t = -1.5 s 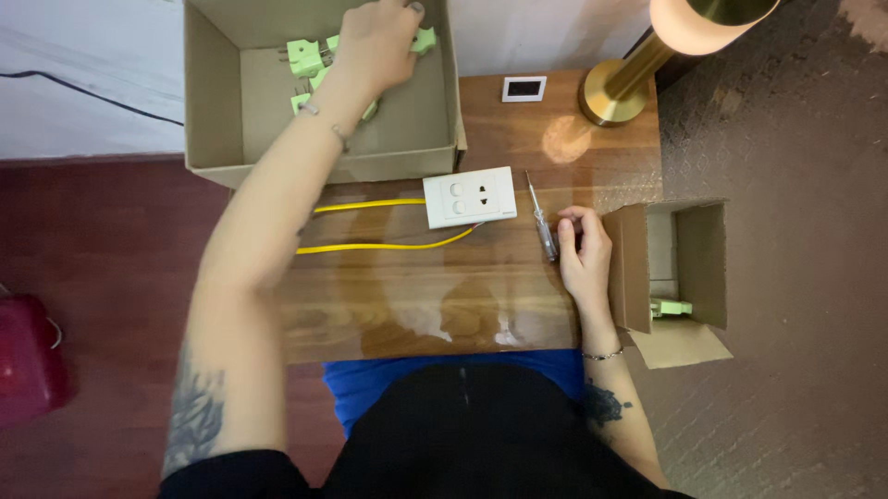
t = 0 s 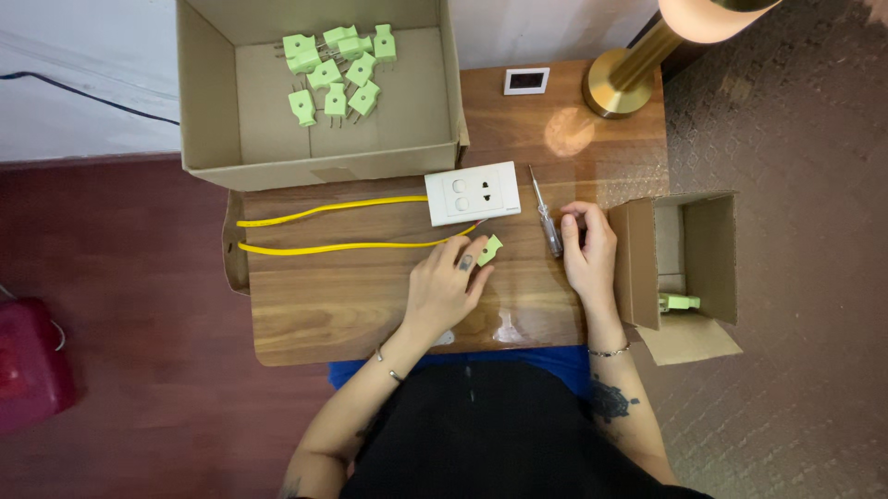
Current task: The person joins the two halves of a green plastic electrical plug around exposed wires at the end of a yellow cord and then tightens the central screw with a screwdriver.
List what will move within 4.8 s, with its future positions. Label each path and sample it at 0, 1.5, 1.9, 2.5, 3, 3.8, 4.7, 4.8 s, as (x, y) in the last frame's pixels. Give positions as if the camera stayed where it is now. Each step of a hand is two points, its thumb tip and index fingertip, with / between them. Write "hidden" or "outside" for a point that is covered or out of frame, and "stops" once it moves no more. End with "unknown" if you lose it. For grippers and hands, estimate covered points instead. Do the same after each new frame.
clear-handled screwdriver: (545, 216) (545, 216) (538, 210) (545, 215) (577, 230) (514, 236) (504, 235) (502, 235)
right hand: (569, 215)/(563, 211) (560, 220)/(559, 215) (551, 226)/(558, 215) (545, 229)/(560, 228) (568, 232)/(585, 228) (505, 244)/(508, 226) (489, 242)/(496, 232) (490, 244)/(493, 234)

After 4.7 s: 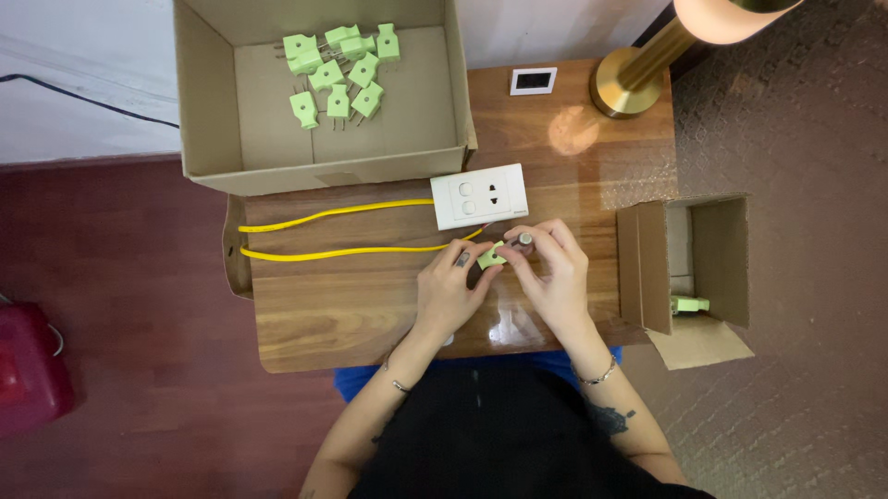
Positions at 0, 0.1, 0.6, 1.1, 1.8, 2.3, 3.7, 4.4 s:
clear-handled screwdriver: (518, 243) (515, 244) (510, 256) (509, 254) (504, 250) (510, 246) (502, 253) (513, 256)
right hand: (499, 247)/(506, 236) (499, 249)/(503, 239) (512, 257)/(486, 239) (493, 263)/(506, 244) (490, 270)/(493, 237) (512, 250)/(489, 241) (492, 262)/(490, 250) (489, 269)/(504, 249)

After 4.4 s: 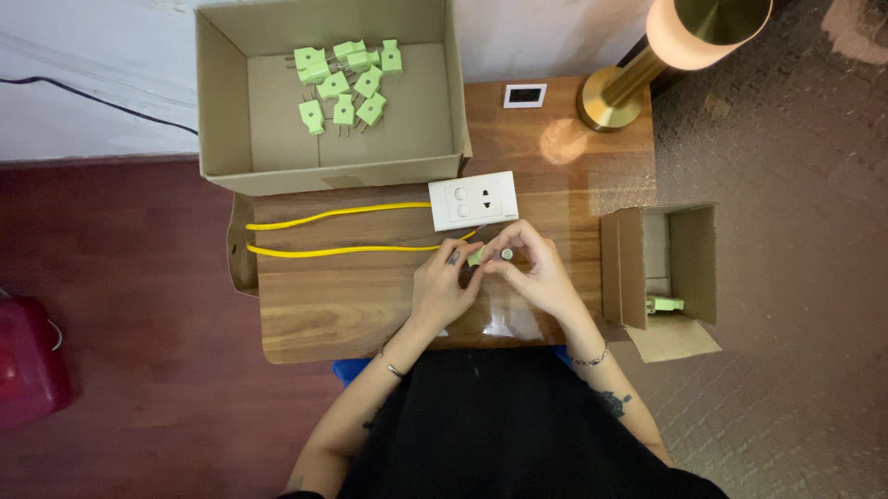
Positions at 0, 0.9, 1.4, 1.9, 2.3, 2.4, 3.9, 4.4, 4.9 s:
clear-handled screwdriver: (504, 255) (501, 260) (494, 250) (499, 257) (495, 248) (495, 250) (492, 248) (499, 252) (557, 253)
right hand: (481, 266)/(496, 249) (478, 272)/(492, 251) (499, 253)/(476, 239) (477, 272)/(485, 254) (489, 261)/(475, 236) (478, 272)/(482, 239) (485, 255)/(478, 242) (491, 258)/(484, 243) (558, 256)/(560, 241)

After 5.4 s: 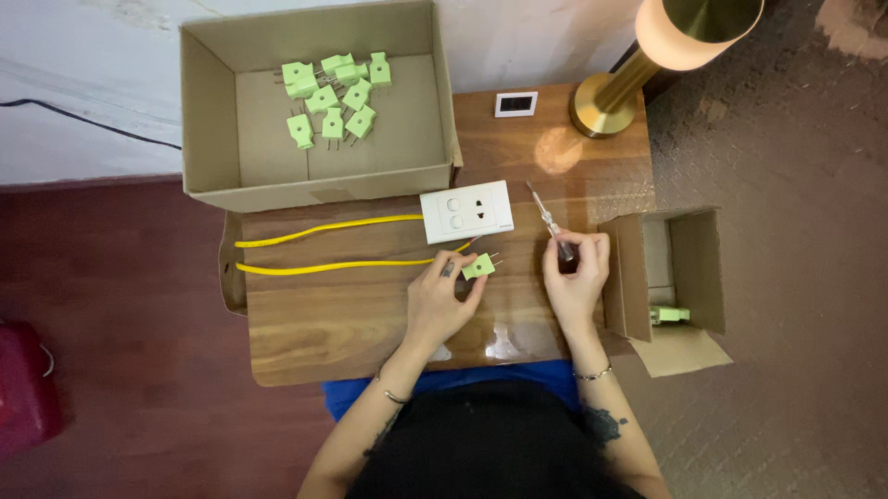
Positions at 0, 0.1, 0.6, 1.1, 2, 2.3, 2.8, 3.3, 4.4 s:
left hand: (484, 280)/(474, 263) (483, 280)/(476, 262) (484, 279)/(476, 260) (479, 281)/(476, 259) (473, 283)/(478, 259) (474, 285)/(476, 262) (474, 298)/(478, 269) stops
right hand: (553, 241)/(559, 240) (550, 242)/(554, 240) (543, 246)/(543, 241) (502, 268)/(497, 257) (504, 266)/(499, 254) (505, 265)/(499, 253) (495, 281)/(490, 264) (485, 294)/(484, 270) (486, 294)/(482, 272)

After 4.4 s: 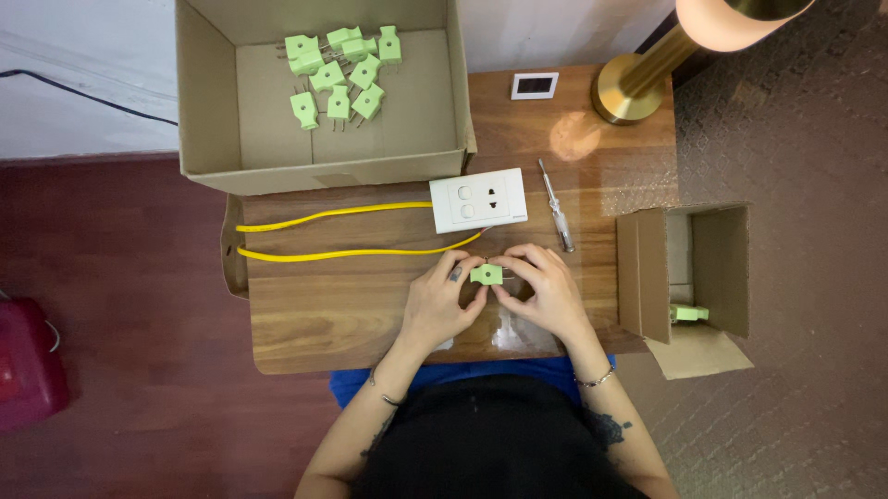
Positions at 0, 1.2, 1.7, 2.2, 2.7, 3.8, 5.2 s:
right hand: (496, 287)/(493, 264) (514, 253)/(511, 232) (517, 259)/(507, 240) (516, 257)/(500, 245) (519, 254)/(506, 245) (510, 268)/(509, 265) (521, 260)/(519, 257)

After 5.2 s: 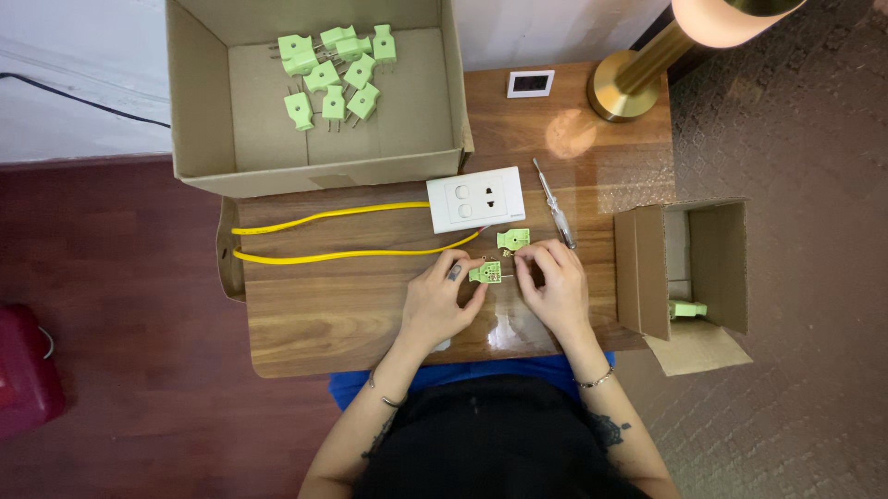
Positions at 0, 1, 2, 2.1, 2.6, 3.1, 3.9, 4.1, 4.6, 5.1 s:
yellow cord: (357, 252) (357, 252) (357, 252) (357, 252) (357, 252) (357, 252) (357, 256) (357, 262) (356, 266) (360, 271)
left hand: (483, 289)/(481, 268) (483, 288)/(480, 268) (482, 288)/(481, 268) (482, 288)/(481, 267) (483, 289)/(481, 267) (484, 288)/(482, 265) (456, 261)/(472, 248) (458, 257)/(462, 249) (462, 277)/(461, 274) (464, 282)/(467, 276)
right hand: (519, 259)/(517, 256) (505, 282)/(505, 277) (516, 266)/(517, 264) (515, 266)/(517, 264) (503, 278)/(503, 262) stops

